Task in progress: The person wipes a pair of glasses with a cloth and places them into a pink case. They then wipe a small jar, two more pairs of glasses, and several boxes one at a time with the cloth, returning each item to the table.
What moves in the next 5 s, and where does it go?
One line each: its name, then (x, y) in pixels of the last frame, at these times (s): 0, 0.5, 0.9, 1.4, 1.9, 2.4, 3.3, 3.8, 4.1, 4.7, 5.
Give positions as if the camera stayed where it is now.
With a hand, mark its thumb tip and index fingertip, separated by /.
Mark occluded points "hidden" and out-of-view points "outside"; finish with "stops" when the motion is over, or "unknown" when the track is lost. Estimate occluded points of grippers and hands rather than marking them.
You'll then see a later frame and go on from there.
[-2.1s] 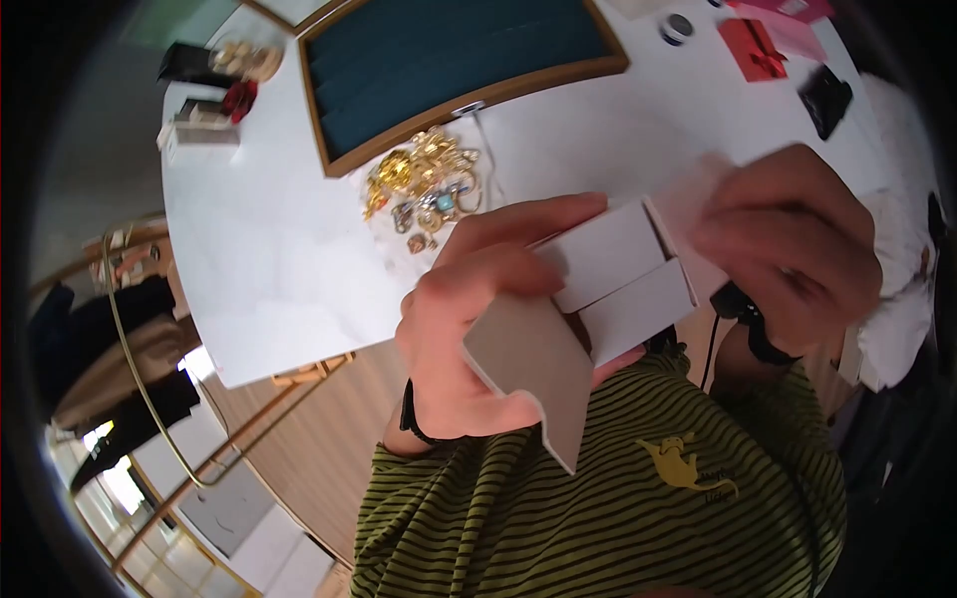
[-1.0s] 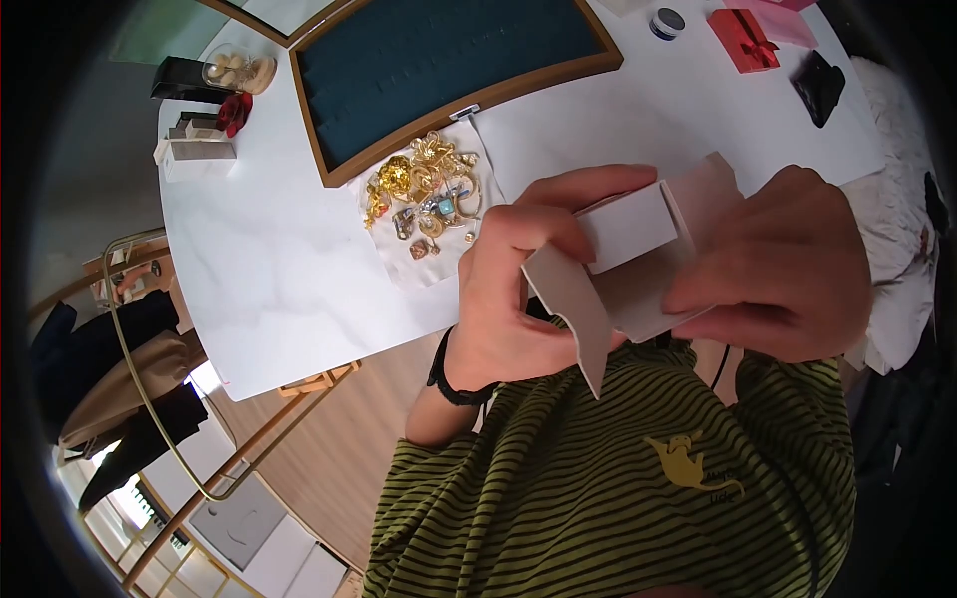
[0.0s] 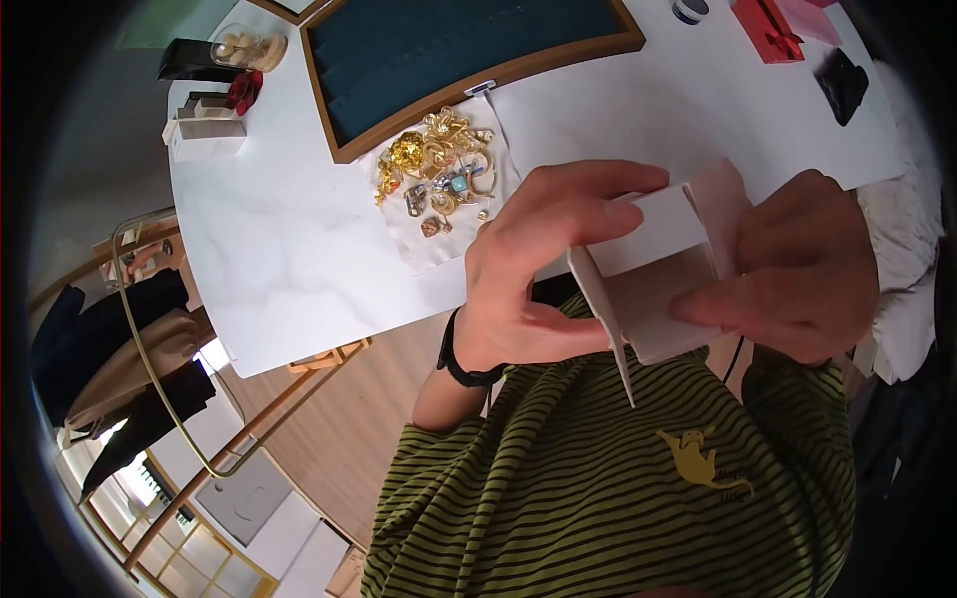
tall white carton with flaps: (655, 262) (663, 265) (679, 274) (670, 228) (659, 211) (658, 215) (128, 290) (154, 250) (145, 217) (145, 179) (145, 179)
small white cleaning cloth: hidden hidden hidden (787, 267) (732, 271) (696, 265) (639, 258) (620, 254) (614, 241) stops
left hand: (663, 327)/(634, 208) (655, 335)/(636, 230) (654, 325)/(628, 237) (633, 284)/(625, 135) (656, 269)/(653, 209) (650, 277)/(629, 185) (170, 252)/(153, 273) (217, 211)/(203, 238) (190, 183)/(180, 206) (194, 193)/(168, 215) (187, 139)/(161, 136)
right hand: (721, 311)/(690, 289) (728, 326)/(711, 313) (722, 329)/(723, 293) (799, 165)/(823, 140) (738, 234)/(736, 129) (679, 294)/(652, 206) (619, 218)/(610, 218) (603, 213)/(598, 219) (602, 192)/(597, 199) stops

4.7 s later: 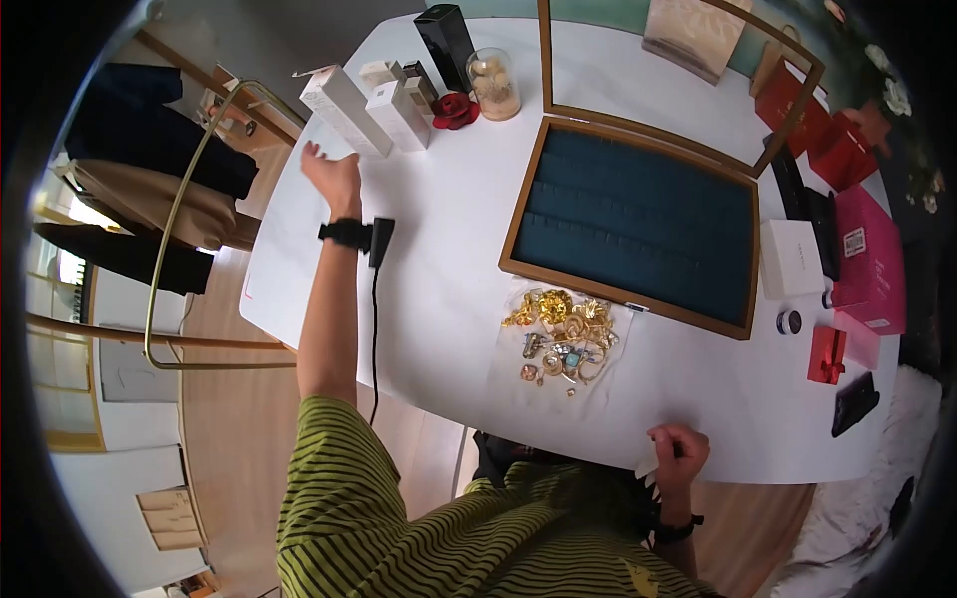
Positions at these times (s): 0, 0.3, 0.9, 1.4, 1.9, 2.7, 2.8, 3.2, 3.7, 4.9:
small white box with gold logo: (398, 117) (410, 118) (409, 113) (592, 432) (633, 485) (595, 477) (589, 481) (630, 501) (647, 473) (641, 482)
small white cleaning cloth: (646, 463) (649, 464) (649, 468) (667, 481) (652, 489) (627, 501) (625, 496) hidden hidden hidden
left hand: (353, 149)/(316, 139) (401, 108)/(387, 80) (411, 107)/(383, 93) (597, 468)/(564, 419) (635, 526)/(627, 461) (643, 516)/(614, 424) (637, 525)/(607, 426) (650, 538)/(674, 474) (656, 512)/(668, 434) (650, 535)/(662, 456)
right hand: (659, 429)/(654, 433) (661, 430)/(656, 434) (662, 433)/(657, 436) (702, 453)/(693, 448) (680, 450)/(659, 444) (659, 451)/(620, 450) (662, 449)/(622, 453) (685, 453)/(648, 465) (712, 457)/(683, 456) (704, 474)/(688, 475)

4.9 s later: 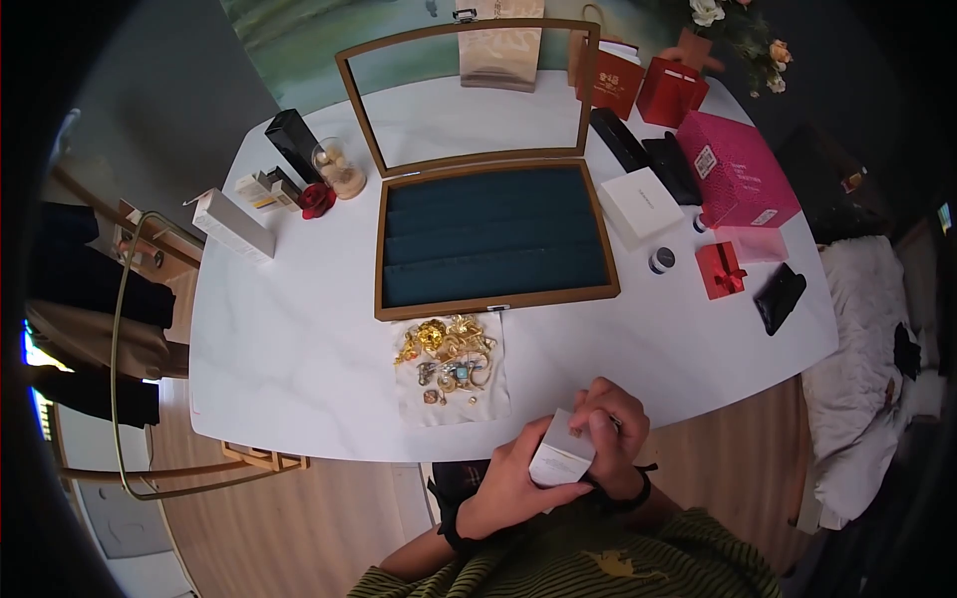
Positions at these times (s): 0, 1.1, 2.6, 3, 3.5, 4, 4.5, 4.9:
small white box with gold logo: (564, 451) (555, 457) (249, 246) (236, 261) (243, 250) (244, 238) stops
left hand: (586, 492)/(558, 418) (579, 489)/(555, 422) (264, 249)/(239, 258) (248, 260)/(230, 270) (263, 253)/(242, 264) (263, 240)/(245, 250) (262, 259)/(243, 265) (285, 217)/(271, 205)
right hand: (590, 414)/(578, 421) (582, 408)/(571, 416) (590, 392)/(602, 412) stops

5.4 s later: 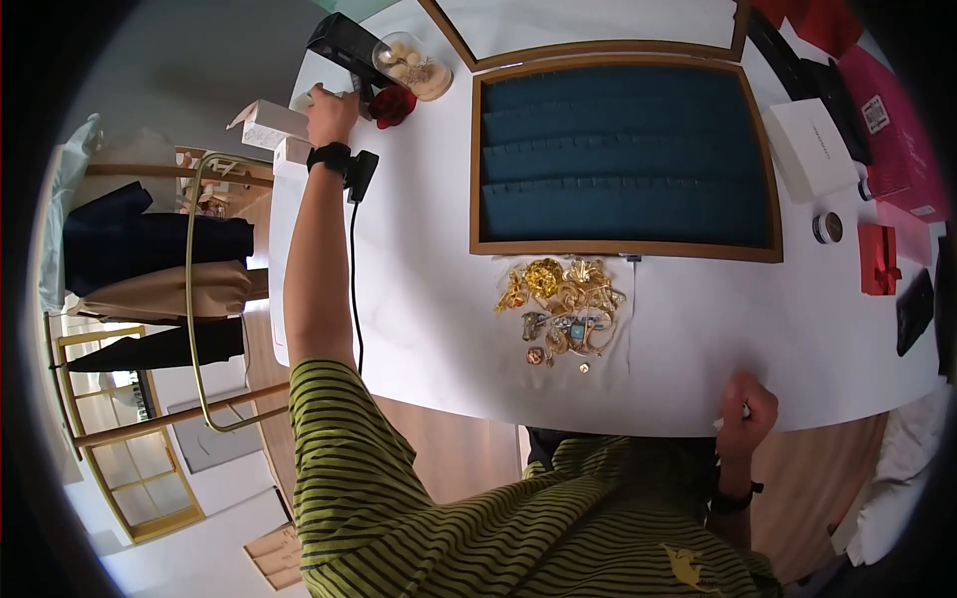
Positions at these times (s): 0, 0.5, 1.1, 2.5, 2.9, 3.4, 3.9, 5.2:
slim beige box: hidden hidden (437, 327) (654, 432) (633, 413) (623, 419) (365, 240) (352, 144)
small white cleaning cloth: (734, 416) (730, 418) (723, 424) (686, 431) (615, 458) (673, 474) (727, 414) (737, 388)
left hand: (354, 93)/(320, 85) (357, 100)/(334, 98) (428, 333)/(419, 282) (653, 453)/(670, 395) (611, 407)/(645, 365) (612, 412)/(600, 379) (357, 238)/(330, 227) (347, 109)/(376, 88)
right hand: (729, 389)/(734, 409) (730, 388)/(735, 409) (745, 383)/(733, 404) (661, 429)/(672, 419) (623, 466)/(618, 464) (642, 464)/(653, 456) (709, 402)/(710, 399) (730, 378)/(730, 373)

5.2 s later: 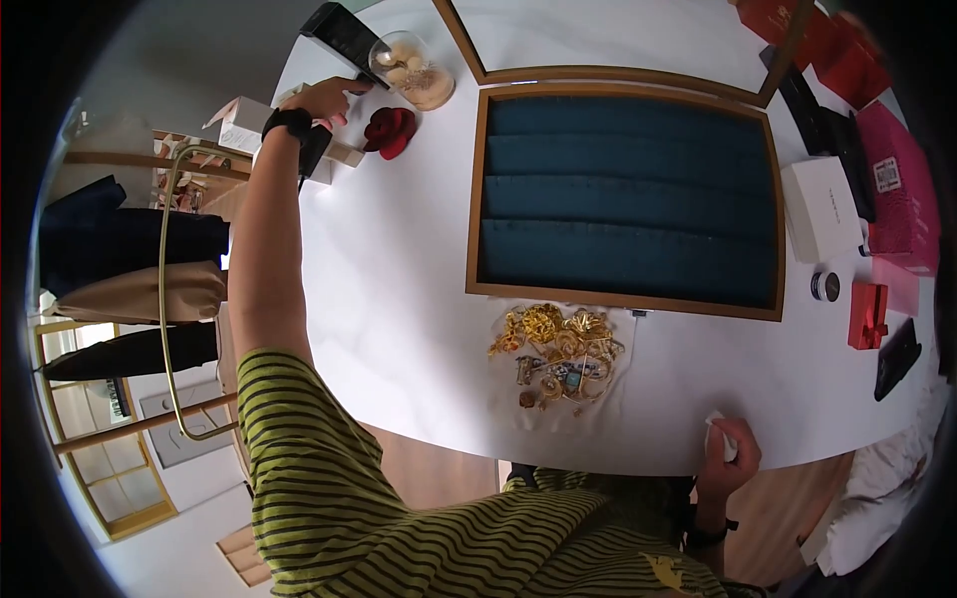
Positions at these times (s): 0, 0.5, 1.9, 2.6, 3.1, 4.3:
slim dark printed box: hidden hidden (662, 491) (644, 486) (644, 437) (635, 454)
small white cleaning cloth: (722, 437) (725, 437) (686, 471) (663, 472) (656, 475) (670, 484)
left hand: (336, 111)/(368, 88) (356, 104)/(369, 92) (613, 515)/(623, 478) (639, 513)/(641, 468) (636, 482)/(636, 447) (641, 484)/(632, 437)
right hand: (716, 427)/(717, 423) (716, 425)/(719, 421) (704, 497)/(702, 471) (659, 495)/(666, 477) (645, 494)/(645, 492) (653, 485)/(661, 484)

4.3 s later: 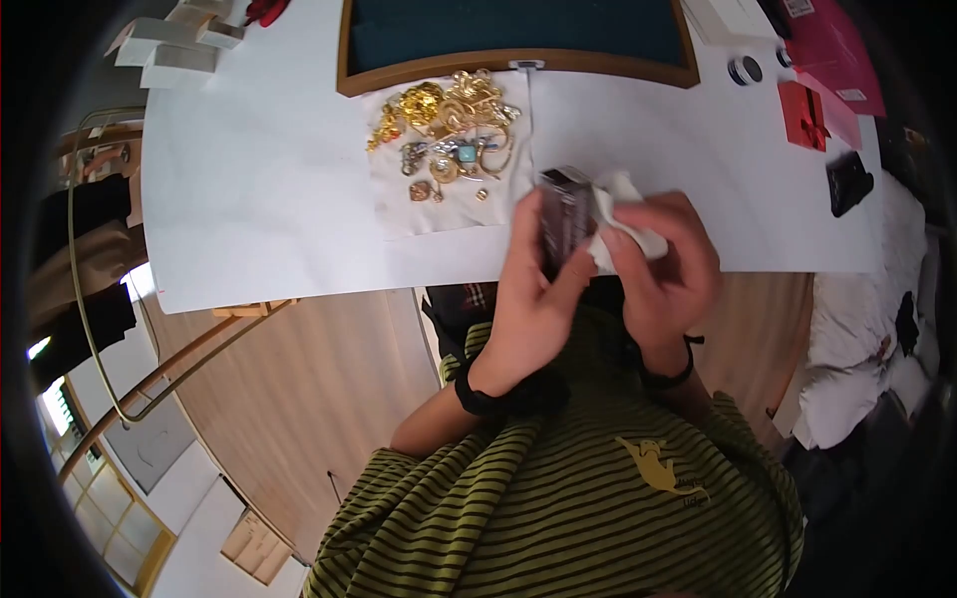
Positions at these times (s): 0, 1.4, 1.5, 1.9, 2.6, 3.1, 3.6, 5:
slim beige box: (220, 33) (220, 33) (220, 33) (220, 33) (220, 33) (226, 36) (225, 28) (223, 12)
slim dark printed box: (565, 221) (201, 77) (200, 64) (212, 58) (222, 56) stops
small white cleaning cloth: (622, 217) (651, 219) (663, 220) (657, 214) (656, 214) (655, 212) stops
left hand: (584, 249)/(553, 189) (204, 75)/(187, 87) (203, 58)/(187, 76) (219, 49)/(196, 72) (212, 36)/(169, 46) (219, 25)/(200, 31) (226, 9)/(213, 13) (164, 30)/(138, 63)
right hand: (600, 232)/(610, 211) (637, 222)/(644, 215) (649, 217)/(654, 213) (645, 210)/(652, 208) (645, 210)/(650, 207) stops

